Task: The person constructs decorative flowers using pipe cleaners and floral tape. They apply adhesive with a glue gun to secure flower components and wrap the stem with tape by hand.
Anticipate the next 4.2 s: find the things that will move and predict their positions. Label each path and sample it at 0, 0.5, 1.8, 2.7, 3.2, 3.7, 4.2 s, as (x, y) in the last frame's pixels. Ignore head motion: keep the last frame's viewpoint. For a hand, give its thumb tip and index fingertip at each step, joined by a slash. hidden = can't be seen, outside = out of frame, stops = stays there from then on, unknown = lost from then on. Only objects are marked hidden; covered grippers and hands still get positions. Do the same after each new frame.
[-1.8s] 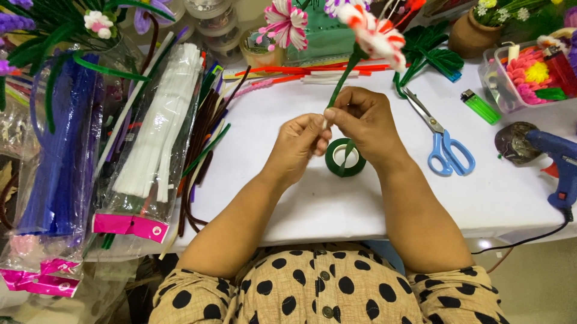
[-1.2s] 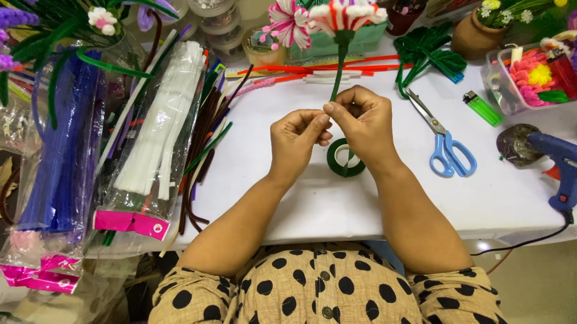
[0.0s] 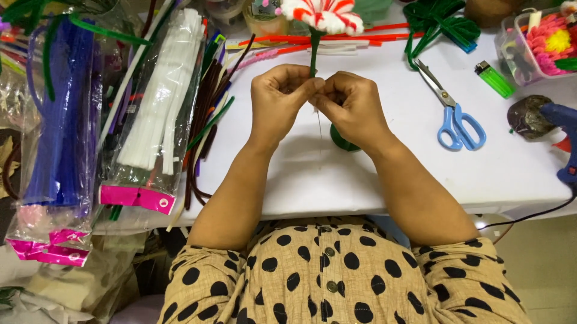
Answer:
red and white pipe-cleaner flower with green stem: (315, 47) (303, 46) (305, 35) (322, 26) (297, 30) (306, 17) (305, 21)
left hand: (322, 81)/(313, 71) (310, 72)/(316, 65) (320, 71)/(310, 53) (325, 69)/(324, 55) (317, 67)/(308, 43) (323, 69)/(319, 49) (324, 70)/(313, 58)
right hand: (312, 96)/(318, 99) (311, 100)/(317, 107) (314, 88)/(320, 88) (317, 91)/(318, 96) (315, 88)/(315, 91) (318, 87)/(321, 91) (318, 81)/(321, 84)

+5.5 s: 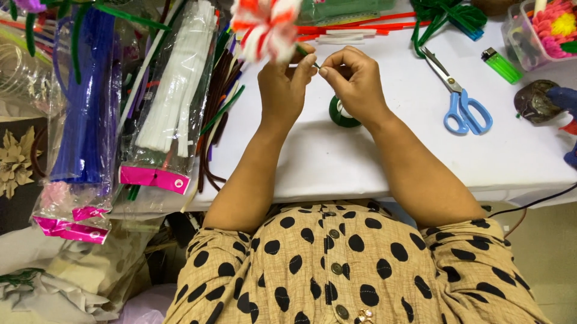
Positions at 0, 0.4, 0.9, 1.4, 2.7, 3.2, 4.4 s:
red and white pipe-cleaner flower with green stem: (290, 45) (259, 66) (227, 106) (230, 110) (240, 125) stops
blue hot glue gun: (568, 103) (568, 103) hidden hidden (357, 133) (359, 132) (503, 131)
left hand: (313, 56)/(312, 51) (298, 71)/(298, 67) (262, 98)/(264, 95) (265, 102)/(268, 99) (284, 113)/(285, 111) stops
right hand: (321, 69)/(325, 73) (333, 100)/(325, 86) unknown

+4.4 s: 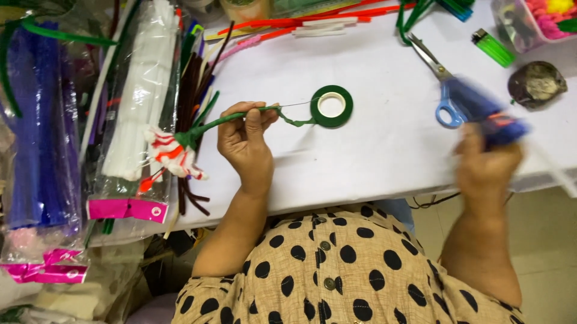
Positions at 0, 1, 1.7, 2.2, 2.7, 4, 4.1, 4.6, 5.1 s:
red and white pipe-cleaner flower with green stem: (207, 127) (207, 116) (214, 66) (201, 32) (154, 51) (161, 48) (168, 47) (169, 47) (146, 50)
roll of green floral tape: (332, 106) (332, 106) (304, 100) (317, 105) (330, 97) (374, 114) (350, 114) (382, 123) (391, 99)
blue hot glue gun: (487, 112) (570, 92) (558, 87) stops
left hand: (254, 109)/(255, 107) (248, 100)/(248, 97) (256, 61)/(257, 55) (255, 36)/(253, 28) (210, 42)/(210, 36) (216, 44)/(217, 39) (222, 45)/(224, 41) (221, 43)/(222, 40) (198, 41)/(198, 36)
right hand: (471, 126)/(463, 140) (545, 147)/(552, 140) (283, 105)/(285, 92) (300, 107)/(297, 83) (336, 110)/(331, 99) (322, 100)/(327, 97) (329, 116)/(332, 109) (381, 117)/(379, 97) (398, 109)/(398, 98)

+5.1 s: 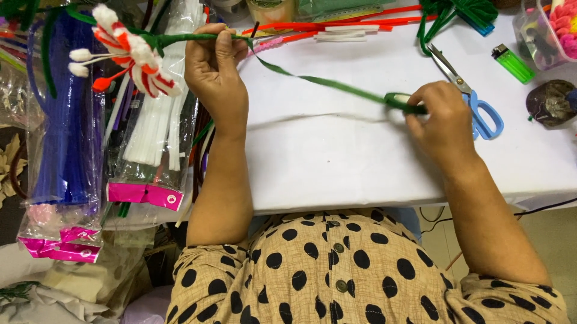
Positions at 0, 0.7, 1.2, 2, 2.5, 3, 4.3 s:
red and white pipe-cleaner flower with green stem: (176, 39) (175, 38) (163, 36) (196, 49) (227, 51) (243, 42) (253, 22)
roll of green floral tape: (406, 103) (404, 111) (410, 119) (411, 127) stops
left hand: (224, 34)/(226, 29) (224, 33)/(226, 29) (210, 30)/(212, 27) (241, 40)/(241, 35) (264, 48)/(266, 42) (287, 66)/(290, 64) (291, 73)/(271, 37)
right hand: (411, 115)/(412, 104) (414, 103)/(413, 79) (404, 133)/(404, 118) (268, 93)/(279, 65) (286, 63)/(291, 61) (309, 71)/(316, 80) (308, 96)/(310, 104)

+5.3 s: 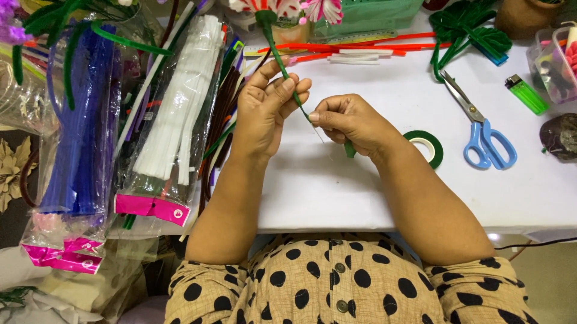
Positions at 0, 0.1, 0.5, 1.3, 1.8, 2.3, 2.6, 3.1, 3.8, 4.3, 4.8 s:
red and white pipe-cleaner flower with green stem: (272, 45) (271, 43) (259, 49) (258, 48) (267, 42) (240, 48) (259, 41) (265, 40) (246, 44) (251, 47) (258, 47)
left hand: (293, 82)/(287, 62) (292, 80)/(286, 64) (285, 80)/(285, 60) (280, 75)/(271, 49) (277, 73)/(275, 66) (274, 68)/(271, 58) (275, 69)/(267, 58) (281, 70)/(272, 60) (274, 67)/(268, 56) (275, 69)/(264, 59) (273, 68)/(265, 61)
right hand: (309, 116)/(318, 125) (310, 114)/(318, 122) (304, 116)/(314, 126) (303, 116)/(312, 125) (299, 117)/(310, 124) (298, 115)/(307, 121) (297, 118)/(305, 124) (297, 116)/(307, 125) (299, 114)/(307, 121) (301, 113)/(309, 119) (303, 111)/(311, 118)

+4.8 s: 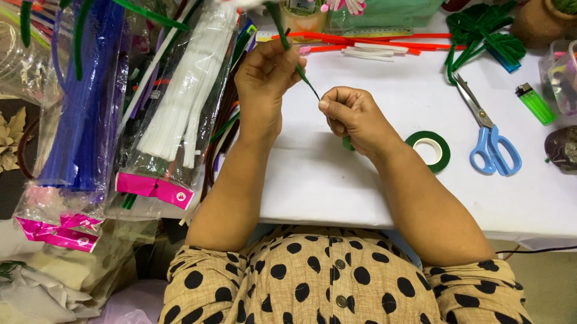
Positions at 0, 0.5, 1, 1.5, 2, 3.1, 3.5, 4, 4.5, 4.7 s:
red and white pipe-cleaner flower with green stem: (281, 31) (271, 24) (285, 34) (277, 26) (276, 24) (276, 23) (276, 21) (281, 25) (279, 26) (277, 27)
blue-handled scissors: (487, 126) (487, 126) (487, 126) (487, 126) (487, 126) (487, 126) (487, 126) (486, 122) (497, 156) (476, 168)
left hand: (296, 55)/(287, 47) (288, 50)/(292, 39) (292, 54)/(303, 40) (297, 53)/(289, 37) (304, 55)/(291, 33) (297, 52)/(291, 28) (296, 51)/(290, 26) stops
right hand: (319, 103)/(327, 112) (315, 106)/(323, 115) (316, 103)/(324, 113) (315, 103)/(323, 111) (312, 106)/(320, 113) (329, 100)/(324, 97) (391, 81)/(392, 71) (480, 152)/(497, 148) (505, 180)/(503, 187) (467, 207)/(455, 193)

